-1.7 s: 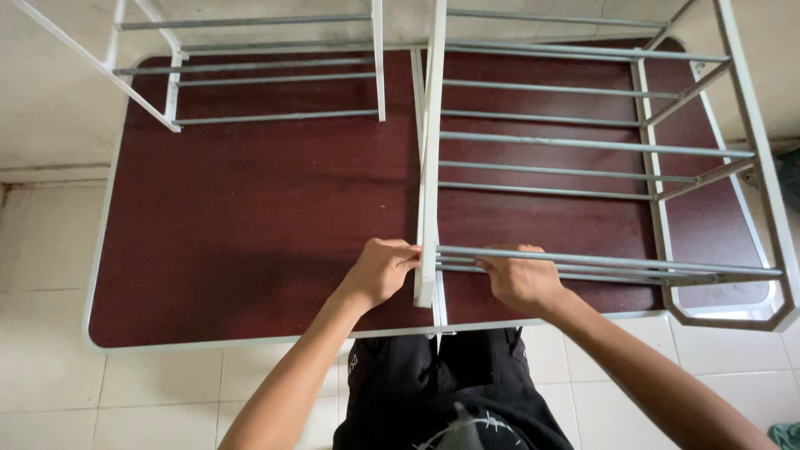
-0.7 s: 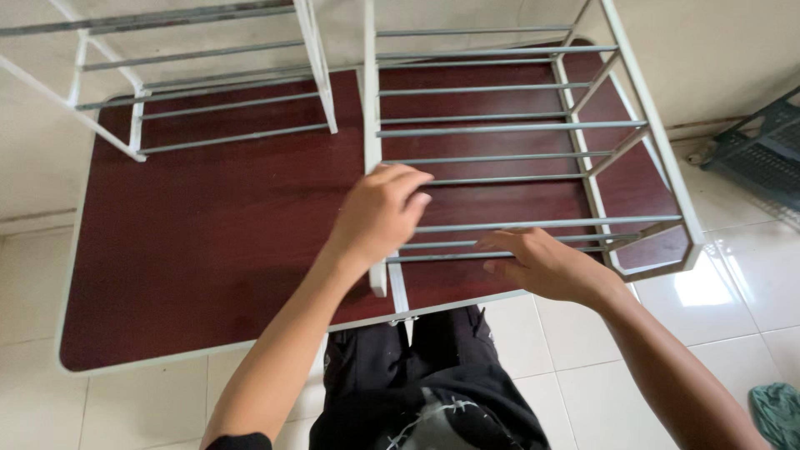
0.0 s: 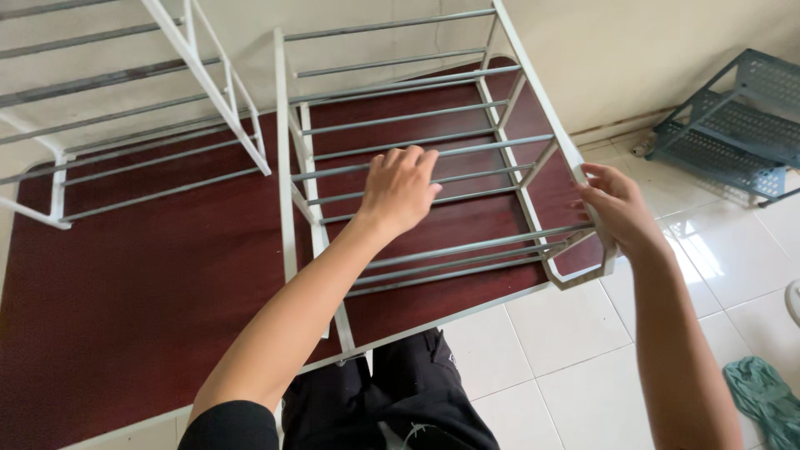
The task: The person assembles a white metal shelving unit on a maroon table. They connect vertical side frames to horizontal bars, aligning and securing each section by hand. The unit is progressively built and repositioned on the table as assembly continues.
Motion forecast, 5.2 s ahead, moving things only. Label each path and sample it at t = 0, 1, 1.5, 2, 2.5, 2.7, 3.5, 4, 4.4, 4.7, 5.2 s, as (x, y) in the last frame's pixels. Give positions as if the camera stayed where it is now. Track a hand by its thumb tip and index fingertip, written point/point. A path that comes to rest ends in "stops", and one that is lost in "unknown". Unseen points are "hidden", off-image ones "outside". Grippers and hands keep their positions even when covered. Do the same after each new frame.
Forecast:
white shelving rack with gray bars and angular side frames: (419, 175) (469, 189) (449, 184) (426, 193) (401, 234) (394, 240) (422, 281) (437, 286) (440, 266) (435, 254) (432, 233)
left hand: (439, 187)/(431, 154) (413, 135)/(409, 121) (368, 147)/(368, 132) (335, 186)/(335, 174) (239, 167)/(243, 149) (262, 183)/(275, 153) (462, 325)/(485, 278) (384, 337)/(381, 284) (333, 338)/(337, 291) (326, 337)/(326, 302) (329, 335)/(331, 315)
right hand: (581, 186)/(582, 166) (684, 177)/(644, 164) (711, 147)/(659, 101) (640, 115)/(605, 57) (550, 163)/(520, 84) (544, 166)/(515, 82) (540, 265)/(520, 258) (526, 249)/(507, 245) (449, 257)/(447, 263) (430, 273)/(426, 273) (398, 292)/(400, 288)

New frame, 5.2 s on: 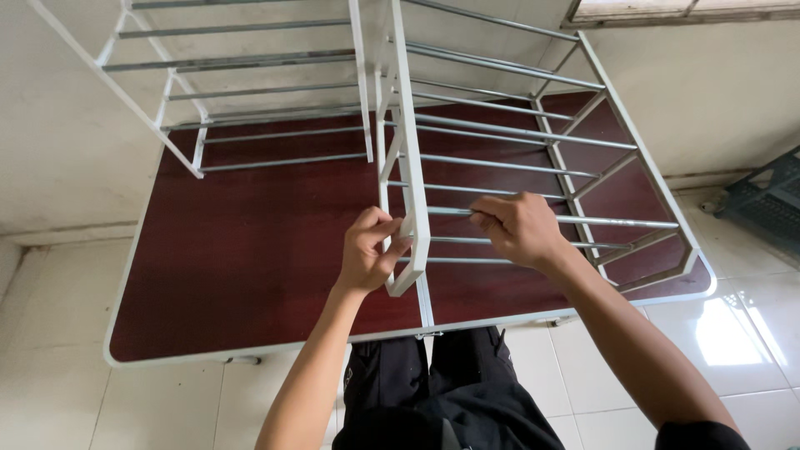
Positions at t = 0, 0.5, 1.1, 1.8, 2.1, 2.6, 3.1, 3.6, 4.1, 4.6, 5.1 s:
white shelving rack with gray bars and angular side frames: (515, 156) (506, 151) (496, 150) (490, 142) (491, 144) (506, 148) (513, 128) (513, 123) (510, 124) (514, 139) (510, 149)
left hand: (412, 239)/(412, 229) (401, 246)/(405, 235) (398, 171)/(389, 156) (392, 178)/(389, 160) (392, 177)/(390, 159) (399, 186)/(397, 171) (401, 134)/(398, 124) (402, 129)/(400, 127) (402, 130)/(401, 127) (403, 141)/(401, 136) (390, 122)/(386, 117)
right hand: (474, 212)/(474, 211) (451, 221)/(453, 220) (447, 226)/(452, 220) (446, 227)/(449, 230) (447, 223)/(455, 235) (453, 218)/(452, 221) (456, 160)/(465, 156) (462, 156)/(468, 164) (463, 157)/(471, 173) (461, 169)/(472, 179) (468, 120)/(478, 119)

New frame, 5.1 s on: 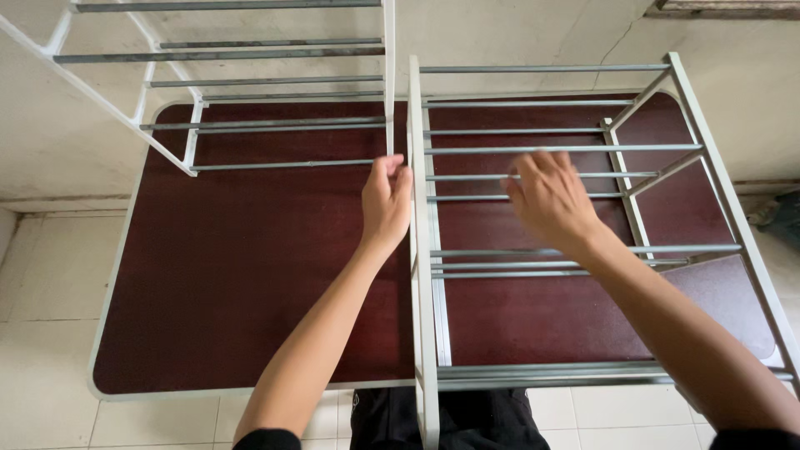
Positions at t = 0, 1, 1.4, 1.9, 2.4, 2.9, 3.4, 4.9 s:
white shelving rack with gray bars and angular side frames: (556, 219) (567, 213) (563, 218) (573, 239) (575, 239) (571, 232) (575, 245) (525, 253)
left hand: (407, 169)/(402, 159) (417, 130)/(417, 120) (417, 136)/(418, 124) (425, 151)/(422, 140) (435, 114)/(422, 94) (430, 113)/(418, 90) (429, 114)/(419, 90) (471, 177)/(473, 171)
right hand: (506, 177)/(517, 172) (504, 155)/(497, 166) (502, 158)/(496, 166) (506, 177)/(506, 187) (492, 100)/(489, 87) (490, 93)/(480, 89) (485, 95)/(479, 96) (616, 194)/(610, 164)

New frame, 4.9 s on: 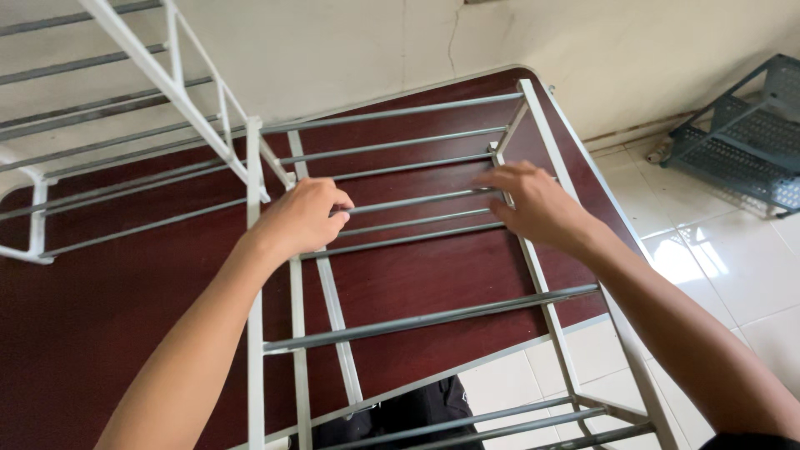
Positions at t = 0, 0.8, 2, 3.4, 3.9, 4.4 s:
white shelving rack with gray bars and angular side frames: (419, 275) (373, 324) (386, 325) (372, 299) (354, 275) (355, 275)
left hand: (348, 212)/(352, 204) (418, 152)/(403, 145) (420, 170)/(412, 150) (447, 217)/(422, 235) (428, 199)/(415, 188) (442, 295)/(418, 290)
right hand: (489, 200)/(478, 173) (506, 152)/(512, 125) (500, 156)/(507, 128) (510, 168)/(495, 153) (501, 173)/(494, 161) (518, 214)/(495, 205)

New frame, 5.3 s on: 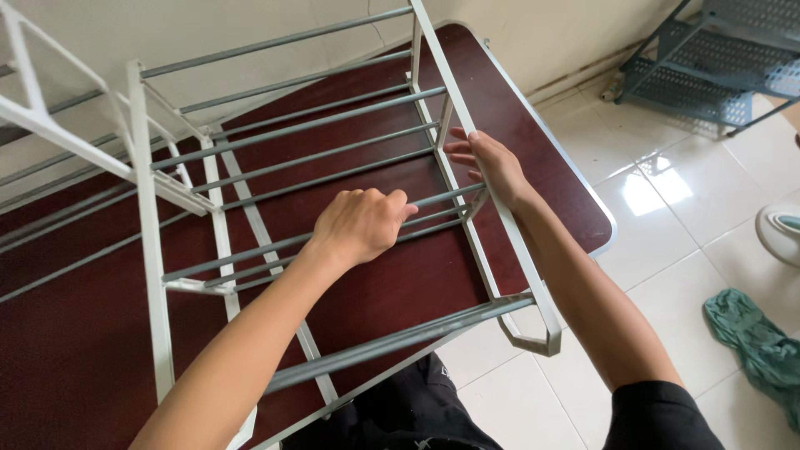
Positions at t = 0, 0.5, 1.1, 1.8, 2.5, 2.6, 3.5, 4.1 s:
white shelving rack with gray bars and angular side frames: (325, 206) (335, 197) (327, 200) (328, 202) (328, 197) (327, 202) (327, 207) (341, 189)
left hand: (414, 207)/(386, 220) (421, 193)/(405, 185) (471, 281)/(445, 287) (474, 267)/(451, 286) (451, 283)/(443, 276) (447, 284)/(439, 283) (457, 293)/(438, 288) (499, 277)/(488, 276)
right hand: (473, 133)/(451, 131) (492, 172)/(490, 150) (508, 198)/(484, 185) (503, 196)/(477, 184) (508, 196)/(479, 198) (507, 202)/(476, 202) (501, 214)/(466, 220) (525, 177)/(510, 179)

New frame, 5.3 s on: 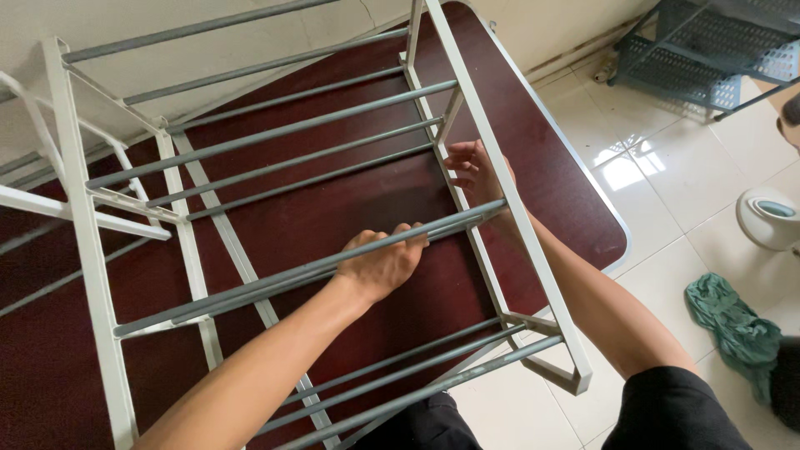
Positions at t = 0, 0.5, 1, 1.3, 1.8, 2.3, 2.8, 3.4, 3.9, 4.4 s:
white shelving rack with gray bars and angular side frames: (312, 206) (313, 207) (316, 214) (320, 234) (325, 238) (320, 235) (326, 253) (336, 270) (328, 259) (327, 251)
left hand: (420, 239)/(406, 237) (427, 235)/(414, 229) (439, 212)/(432, 208) (394, 199)/(394, 154) (394, 175)/(389, 160) (399, 163)/(388, 160) (403, 176)/(390, 170) (447, 227)/(445, 221) (336, 96)/(337, 94) (335, 94)/(348, 107)
right hand: (480, 142)/(457, 150) (478, 139)/(465, 145) (490, 107)/(476, 111) (492, 78)/(460, 91) (472, 78)/(455, 83) (453, 93)/(438, 87) (451, 116)/(440, 108) (491, 105)/(477, 103) (459, 82)/(453, 78) (459, 77)/(459, 73)

